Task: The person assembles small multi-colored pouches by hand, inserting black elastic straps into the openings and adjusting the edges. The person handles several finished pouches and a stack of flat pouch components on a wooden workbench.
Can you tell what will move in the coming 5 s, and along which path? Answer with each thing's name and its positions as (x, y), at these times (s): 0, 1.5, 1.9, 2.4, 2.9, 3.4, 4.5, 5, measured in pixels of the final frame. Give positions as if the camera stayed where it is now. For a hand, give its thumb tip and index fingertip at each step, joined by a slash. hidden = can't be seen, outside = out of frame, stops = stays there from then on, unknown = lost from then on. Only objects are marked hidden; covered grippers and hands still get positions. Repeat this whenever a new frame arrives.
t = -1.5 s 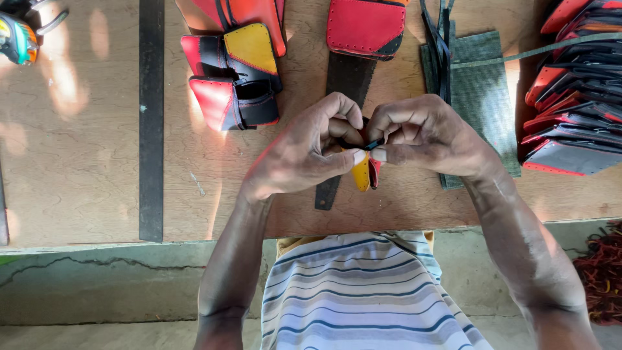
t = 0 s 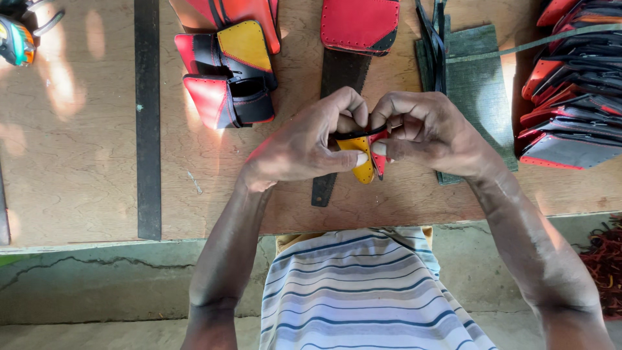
small yellow and red leather pouch with black corners: (363, 152) (359, 153) (357, 151) (362, 153) (357, 122) (354, 138) (370, 124) (373, 134)
left hand: (364, 161)/(360, 127) (361, 167)/(359, 128) (357, 163)/(354, 126) (360, 163)/(357, 126) (360, 123)/(349, 99) (364, 137)/(353, 98) (349, 129)/(354, 86) (370, 146)/(367, 131)
right hand: (378, 152)/(377, 135) (373, 168)/(369, 136) (369, 164)/(367, 133) (375, 163)/(370, 135) (380, 133)/(391, 85) (388, 143)/(342, 117) (378, 146)/(371, 132) (383, 138)/(377, 134)

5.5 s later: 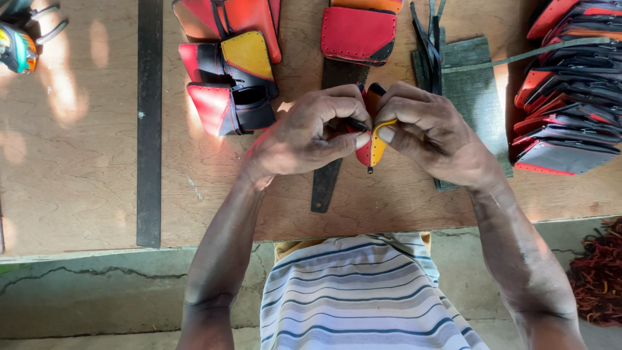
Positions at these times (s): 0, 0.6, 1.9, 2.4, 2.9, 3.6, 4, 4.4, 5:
small yellow and red leather pouch with black corners: (372, 132) (367, 132) (369, 129) (381, 132) (363, 156) (364, 155) stops
left hand: (369, 144)/(367, 133) (364, 147)/(362, 134) (354, 153)/(360, 147) (377, 180)/(381, 168) (358, 149)/(344, 139) (365, 154)/(361, 150) (360, 150)/(354, 145) (362, 159)/(359, 149) (360, 163)/(358, 128)
right hand: (378, 138)/(381, 137) (371, 144)/(373, 137) (370, 150)/(371, 142) (400, 118)/(378, 112) (374, 156)/(370, 152) (374, 156)/(378, 153) (368, 153)/(379, 151) (377, 168)/(375, 149) (374, 170)/(368, 148)

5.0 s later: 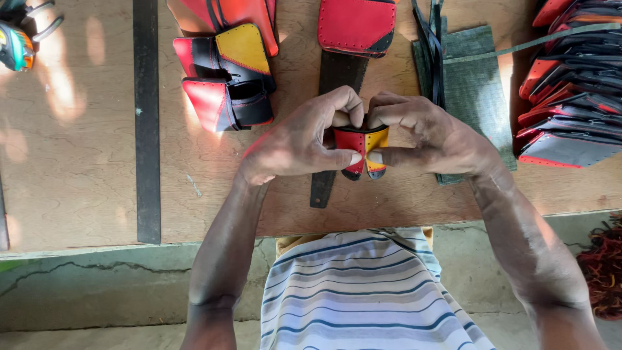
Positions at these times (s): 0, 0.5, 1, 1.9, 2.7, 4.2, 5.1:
small yellow and red leather pouch with black corners: (362, 148) (361, 147) (361, 141) (375, 95) (366, 94) (366, 136) (364, 136)
left hand: (358, 161)/(355, 125) (357, 160)/(349, 125) (357, 150)/(350, 113) (355, 127)/(350, 106) (359, 127)/(353, 118) (369, 141)/(364, 132) (365, 140)/(360, 123)
right hand: (373, 168)/(367, 145) (381, 159)/(362, 133) (378, 154)/(362, 133) (378, 125)/(390, 104) (369, 122)/(369, 99) (380, 130)/(380, 119) (384, 121)/(380, 116)

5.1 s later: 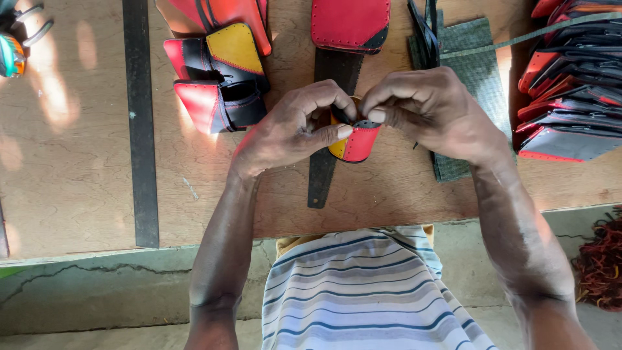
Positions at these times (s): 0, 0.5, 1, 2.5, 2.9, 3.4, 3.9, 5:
small yellow and red leather pouch with black corners: (355, 132) (356, 132) (355, 135) (357, 139) (357, 137) (358, 139) (359, 145) (354, 149)
left hand: (355, 136)/(351, 119) (352, 132)/(346, 113) (355, 128)/(354, 120) (352, 138)/(348, 132) (353, 147)/(350, 129) (353, 140)/(352, 135) (354, 151)/(356, 144) (347, 185)/(352, 179)
right hand: (374, 117)/(370, 112) (376, 92)/(367, 86) (370, 134)/(368, 123) (369, 139)/(369, 134) (370, 146)/(365, 134) (370, 138)/(370, 134) (374, 153)/(370, 151) (371, 173)/(380, 111)

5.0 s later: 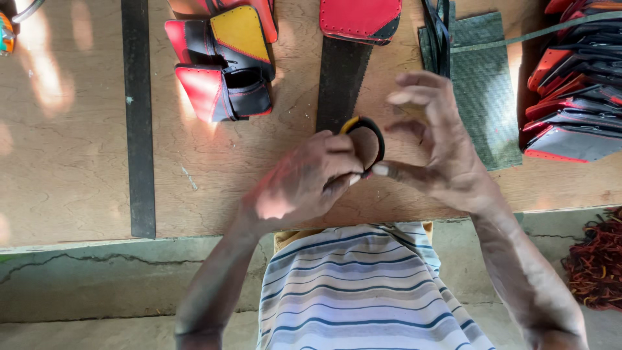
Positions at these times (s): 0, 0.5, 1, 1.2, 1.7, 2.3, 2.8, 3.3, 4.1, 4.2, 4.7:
small yellow and red leather pouch with black corners: (363, 144) (373, 139) (365, 129) (356, 134) (356, 132) (359, 107) (359, 106) (359, 104) (381, 139) (378, 132) (364, 99)
left hand: (354, 182)/(359, 176) (346, 192)/(368, 174) (323, 142)/(309, 130) (324, 131)/(329, 126) (333, 145)/(332, 119) (328, 113)/(331, 111) (328, 110)/(333, 112) (325, 106)/(337, 102) (352, 177)/(344, 157) (348, 167)/(340, 144) (337, 98)/(341, 100)
right hand: (381, 171)/(395, 106) (383, 152)/(375, 129) (395, 136)/(381, 114) (381, 135)/(367, 106) (380, 140)/(384, 123) (391, 109)/(390, 105) (393, 105)/(390, 104) (395, 103)/(387, 100) (415, 154)/(415, 118) (407, 151)/(411, 119) (390, 103)/(392, 97)

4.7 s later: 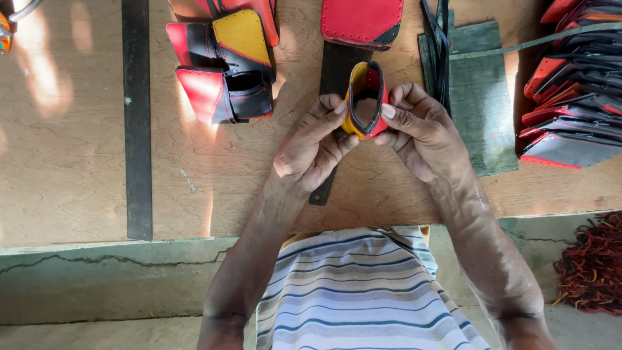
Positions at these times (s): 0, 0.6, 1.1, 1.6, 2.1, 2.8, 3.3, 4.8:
small yellow and red leather pouch with black corners: (364, 101) (367, 115) (367, 117) (367, 121) (365, 121) (365, 122) (363, 123) (361, 131)
left hand: (339, 100)/(342, 102) (358, 127)/(359, 107) (353, 140)/(356, 119) (357, 145)/(358, 123) (362, 143)/(361, 119) (361, 143)/(360, 122) (357, 145)/(345, 126) (357, 139)/(337, 128)
right hand: (390, 106)/(391, 100) (386, 125)/(388, 111) (381, 134)/(391, 110) (380, 143)/(391, 117) (378, 143)/(389, 115) (379, 141)/(388, 116) (374, 141)/(391, 115) (366, 142)/(382, 130)

